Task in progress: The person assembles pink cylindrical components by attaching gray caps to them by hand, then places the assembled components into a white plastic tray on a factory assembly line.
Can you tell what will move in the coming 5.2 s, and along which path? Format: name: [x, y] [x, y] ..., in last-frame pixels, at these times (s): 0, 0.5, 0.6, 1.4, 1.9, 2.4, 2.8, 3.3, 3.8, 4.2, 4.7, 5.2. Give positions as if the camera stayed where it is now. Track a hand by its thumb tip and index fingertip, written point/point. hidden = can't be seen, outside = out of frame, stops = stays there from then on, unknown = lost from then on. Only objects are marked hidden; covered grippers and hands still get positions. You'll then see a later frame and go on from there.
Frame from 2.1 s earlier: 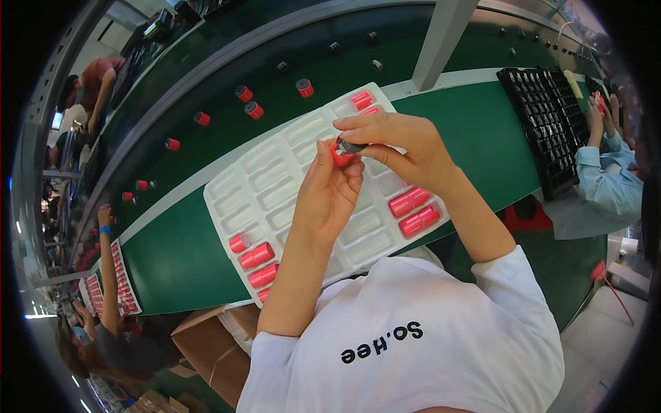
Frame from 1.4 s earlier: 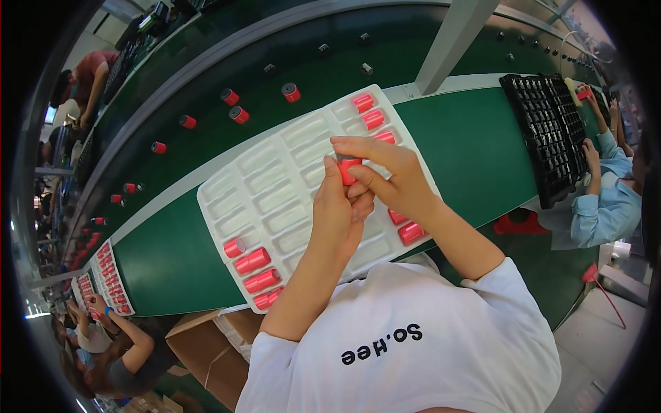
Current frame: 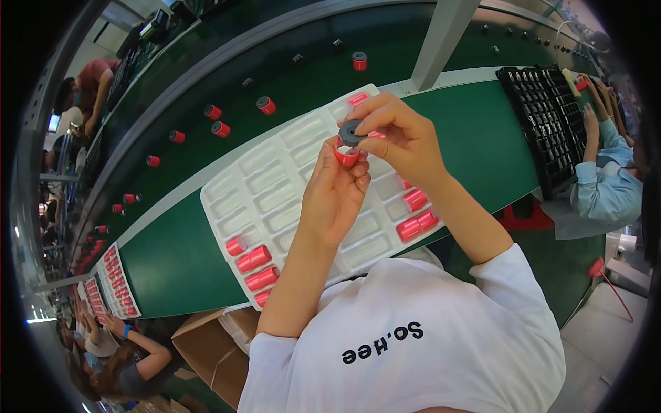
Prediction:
pink cylinder: [346, 155] [336, 158] [340, 157] hidden hidden [325, 74] stops
gray cap: [351, 132] [350, 147] [353, 147] hidden hidden [337, 62] stops
pink cylinder: [358, 100] [358, 100] [358, 100] [357, 102] [307, 118] [323, 137] [331, 162] [331, 181] [337, 177] [338, 161] [340, 71] [341, 67]
gray cap: [338, 44] [338, 44] [338, 44] [294, 40] [290, 68] [350, 147] [328, 141] [316, 177] [328, 172] [324, 157] [339, 60] [306, 73]
left hand: [325, 145]/[348, 138] [322, 154]/[328, 146] [332, 156]/[338, 147] [359, 114]/[358, 96] [288, 115]/[306, 110] [312, 129]/[312, 111] [307, 145]/[316, 114] [309, 163]/[323, 151] [320, 153]/[330, 145] [321, 144]/[327, 136] [363, 155]/[350, 140] [365, 158]/[357, 145]
right hand: [360, 149]/[362, 133] [358, 166]/[356, 148] [357, 165]/[357, 149] [293, 59]/[294, 49] [293, 65]/[291, 62] [358, 147]/[366, 136] [343, 138]/[330, 123] [341, 178]/[333, 165] [359, 162]/[355, 159] [352, 157]/[349, 145] [345, 67]/[349, 57] [339, 68]/[344, 62]

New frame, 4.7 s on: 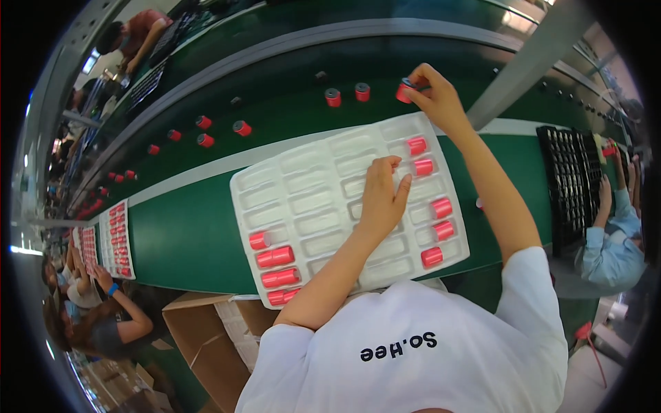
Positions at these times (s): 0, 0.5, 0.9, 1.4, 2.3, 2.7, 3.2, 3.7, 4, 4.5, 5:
pink cylinder: [404, 94] [399, 88] [375, 94] stops
gray cap: [408, 84] [374, 87] [347, 91] stops
pink cylinder: [480, 204] [480, 204] [489, 129] [494, 142] [471, 164] [406, 170] [390, 174] [389, 169] [399, 170] [406, 177] [399, 124]
gray cap: hidden hidden hidden hidden hidden hidden hidden [403, 138] [413, 160] [415, 166] [403, 115]
left hand: [405, 178]/[397, 161] [407, 181]/[403, 168] [401, 183]/[401, 170] [392, 185]/[393, 173] [444, 142]/[443, 141] [384, 162]/[396, 163] [382, 164]/[398, 167] [394, 171]/[392, 154] [401, 173]/[391, 152] [402, 179]/[392, 165] [407, 185]/[397, 153]
right hand: [406, 90]/[412, 82] [395, 88]/[402, 84] [481, 129]/[487, 125] [469, 135]/[481, 136] [440, 168]/[448, 150] [415, 136]/[414, 119] [437, 89]/[437, 83] [407, 142]/[409, 130] [406, 166]/[403, 147] [402, 182]/[400, 164] [393, 81]/[400, 78]

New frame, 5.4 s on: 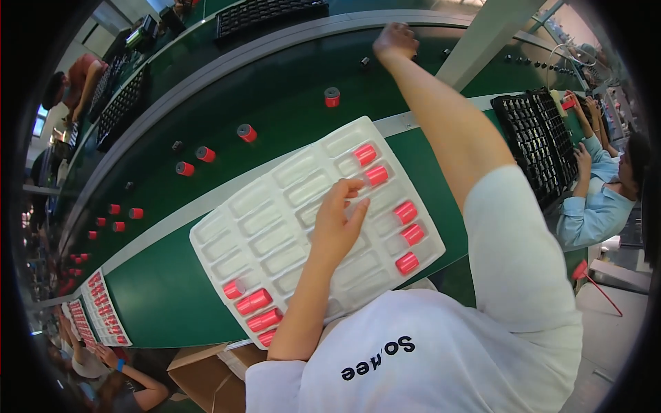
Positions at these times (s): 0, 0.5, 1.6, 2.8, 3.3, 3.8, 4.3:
pink cylinder: [365, 155] [362, 154] [377, 187] [377, 195] [372, 196] [328, 156] [290, 124]
gray cap: hidden [356, 36] [385, 168] [398, 188] [380, 185] [329, 147] [286, 118]
left hand: [365, 202]/[359, 186] [371, 177]/[363, 160] [359, 181]/[378, 169] [361, 192]/[375, 179] [356, 193]/[368, 184] [363, 187]/[357, 175] [347, 196]/[347, 189]
right hand: [385, 33]/[393, 25] [352, 43]/[353, 37] [385, 172]/[382, 168] [383, 197]/[392, 171] [370, 202]/[376, 174] [321, 105]/[320, 92] [468, 76]/[457, 75]

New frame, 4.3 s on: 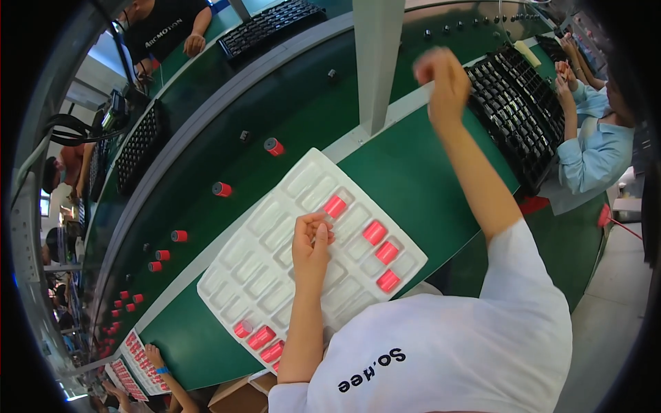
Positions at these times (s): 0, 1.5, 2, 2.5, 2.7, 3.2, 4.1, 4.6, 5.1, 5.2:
pink cylinder: [335, 206] [325, 234] [328, 238] [295, 191] [284, 176] [263, 145] stops
gray cap: hidden [322, 210] [324, 223] [292, 183] [281, 169] [258, 140] stops
pink cylinder: [375, 232] [375, 232] [375, 232] [375, 232] [375, 232] [380, 233] [318, 231] [293, 239] [295, 244] [300, 243]
gray cap: hidden hidden hidden hidden hidden hidden [318, 202] [305, 218] [310, 227] [310, 229]
left hand: [325, 223]/[325, 216] [298, 227]/[322, 222] [302, 229]/[325, 226] [317, 210]/[329, 204] [320, 221]/[323, 214] [385, 245]/[386, 227] [292, 229]/[313, 217] [286, 243]/[290, 222] [310, 243]/[288, 223] [319, 244]/[294, 224]
right hand: [422, 64]/[410, 65] [328, 222]/[315, 214] [332, 237]/[322, 229] [283, 129]/[281, 122] [299, 142]/[297, 133] [406, 44]/[408, 32] [319, 209]/[313, 199] [313, 221]/[295, 204] [307, 238]/[305, 219] [308, 243]/[300, 224]

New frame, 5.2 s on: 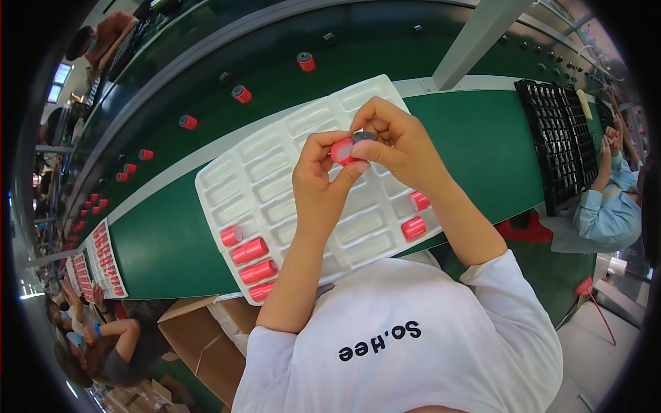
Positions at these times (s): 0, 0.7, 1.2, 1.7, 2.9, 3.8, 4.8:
pink cylinder: [345, 152] [337, 176] [339, 180] [338, 177] [329, 87] [278, 80] [278, 80]
gray cap: [364, 138] [347, 156] [343, 165] [341, 163] [332, 76] [274, 74] [274, 74]
pink cylinder: [419, 200] [419, 200] [419, 200] [419, 200] [419, 200] [412, 209] [366, 160]
left hand: [363, 160]/[344, 131] [315, 142]/[333, 135] [317, 155]/[330, 147] [325, 151]/[340, 143] [315, 126]/[325, 123] [413, 214]/[418, 198] [373, 167]/[363, 139]
right hand: [355, 153]/[353, 131] [343, 169]/[332, 145] [346, 171]/[334, 148] [351, 163]/[337, 150] [339, 86]/[335, 71] [455, 41]/[455, 36] [385, 137]/[374, 122]

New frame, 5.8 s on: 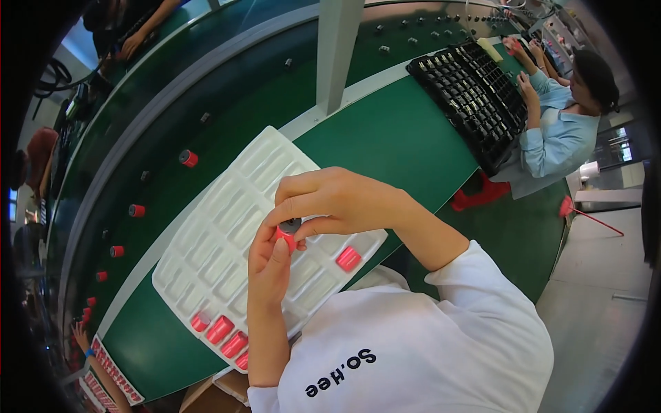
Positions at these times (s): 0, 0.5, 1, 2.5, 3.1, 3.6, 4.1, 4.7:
pink cylinder: [286, 239] [265, 227] [264, 234] [200, 159] [175, 182] stops
gray cap: [290, 224] [270, 214] [270, 222] [195, 154] [174, 172] stops
white plastic tray: [260, 246] [260, 246] [260, 246] [260, 246] [271, 233] [280, 223] stops
left hand: [280, 238]/[286, 210] [293, 224]/[277, 201] [296, 226]/[281, 206] [280, 258]/[264, 240] [199, 274]/[186, 271] [193, 256]/[192, 252] stops
right hand: [298, 241]/[279, 222] [285, 225]/[288, 197] [286, 235]/[290, 204] [243, 116]/[232, 104] [330, 126]/[320, 111] [351, 120]/[342, 106] [352, 120]/[345, 111] [354, 117]/[346, 110]

